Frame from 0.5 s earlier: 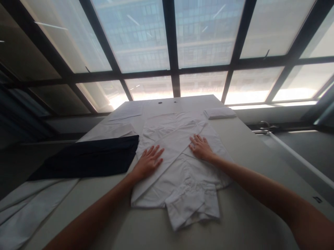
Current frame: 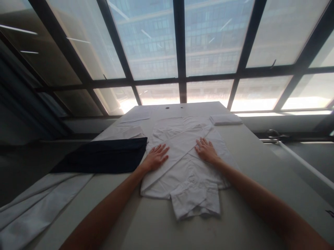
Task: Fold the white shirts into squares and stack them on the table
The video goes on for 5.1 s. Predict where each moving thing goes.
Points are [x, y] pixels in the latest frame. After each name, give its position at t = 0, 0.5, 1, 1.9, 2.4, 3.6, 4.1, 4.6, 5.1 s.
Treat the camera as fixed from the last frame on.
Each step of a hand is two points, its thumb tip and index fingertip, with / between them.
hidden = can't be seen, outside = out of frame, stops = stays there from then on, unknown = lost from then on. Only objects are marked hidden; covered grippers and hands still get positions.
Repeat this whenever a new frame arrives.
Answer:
left hand: [168, 156]/[169, 148] [177, 171]/[181, 159] [170, 179]/[177, 167] [171, 159]/[170, 150] [166, 156]/[160, 148] [170, 160]/[171, 151] stops
right hand: [196, 147]/[197, 140] [196, 147]/[197, 141] [204, 150]/[203, 142] [204, 150]/[203, 143] [204, 150]/[203, 143] [196, 132]/[196, 127] [198, 135]/[203, 130] [203, 154]/[203, 146] [208, 158]/[207, 149]

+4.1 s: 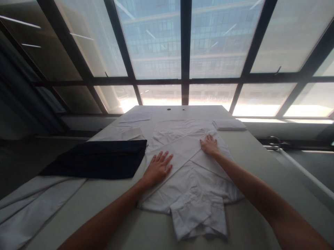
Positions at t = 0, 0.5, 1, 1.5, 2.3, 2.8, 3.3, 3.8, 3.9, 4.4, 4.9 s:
left hand: [171, 166]/[172, 156] [171, 165]/[172, 155] [172, 167]/[173, 157] [175, 223]/[188, 195] [176, 208]/[190, 198] [180, 203]/[187, 198] [180, 193]/[177, 193] [179, 186]/[176, 171] [178, 186]/[174, 167] [176, 184]/[175, 167] [199, 185]/[203, 169]
right hand: [201, 140]/[206, 135] [206, 161]/[206, 152] [211, 166]/[210, 156] [216, 186]/[207, 175] [223, 210]/[209, 194] [220, 198]/[212, 196] [219, 192]/[221, 199] [215, 185]/[222, 194] [214, 185]/[222, 194] [216, 181]/[223, 190] [198, 177]/[190, 161]

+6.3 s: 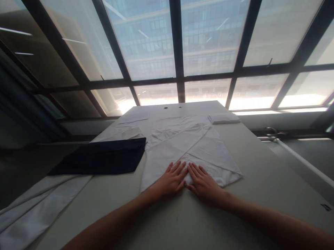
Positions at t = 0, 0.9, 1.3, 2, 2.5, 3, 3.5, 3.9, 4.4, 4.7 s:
left hand: [184, 182]/[189, 168] [185, 181]/[190, 166] [186, 181]/[190, 166] [188, 187]/[195, 171] [190, 186]/[196, 169] [186, 189]/[191, 172] stops
right hand: [188, 186]/[187, 168] [191, 176]/[188, 161] [189, 179]/[190, 164] [193, 174]/[193, 163] [187, 183]/[188, 165] [193, 182]/[194, 165] [193, 181]/[196, 163] [189, 186]/[190, 166] [194, 182]/[198, 164] [194, 182]/[197, 164]

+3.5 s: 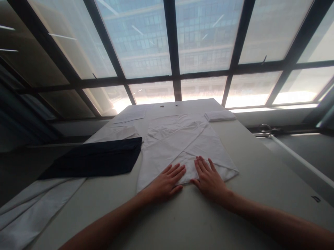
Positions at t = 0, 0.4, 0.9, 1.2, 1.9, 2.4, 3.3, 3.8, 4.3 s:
right hand: [190, 180]/[193, 161] [186, 184]/[187, 165] [191, 181]/[194, 162] [191, 180]/[194, 162] [190, 180]/[189, 164] [196, 174]/[194, 160] [190, 180]/[186, 165] [189, 179]/[193, 162] [190, 179]/[190, 163]

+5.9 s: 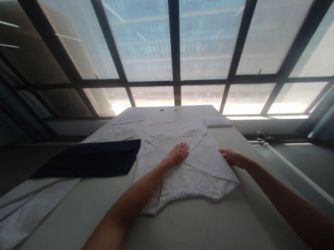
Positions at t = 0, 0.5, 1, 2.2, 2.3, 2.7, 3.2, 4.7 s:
white long-sleeved shirt: [183, 158] [182, 159] [176, 159] [172, 159] [172, 159] [171, 157] [169, 158] [168, 154]
right hand: [218, 152]/[218, 155] [210, 151]/[204, 146] [193, 150]/[190, 144] [187, 192]/[184, 190] [187, 176]/[183, 175] [195, 161]/[191, 153] [187, 136]/[187, 131] [179, 146]/[177, 139]

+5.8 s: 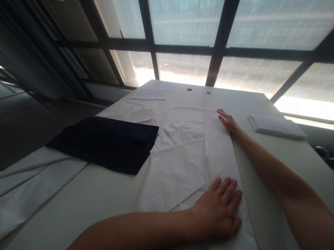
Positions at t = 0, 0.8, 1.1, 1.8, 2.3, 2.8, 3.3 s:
white long-sleeved shirt: [190, 160] [189, 159] [190, 158] [195, 168] [198, 178] [216, 197] [234, 186]
left hand: [245, 221]/[242, 192] [246, 221]/[243, 192] [246, 222]/[242, 191] outside/[239, 230] outside outside [190, 176]/[199, 164]
right hand: [219, 117]/[216, 112] [222, 120]/[221, 115] [217, 131]/[214, 123] [208, 161]/[207, 147] [215, 189]/[213, 169] [238, 192]/[229, 172] [270, 176]/[253, 165]

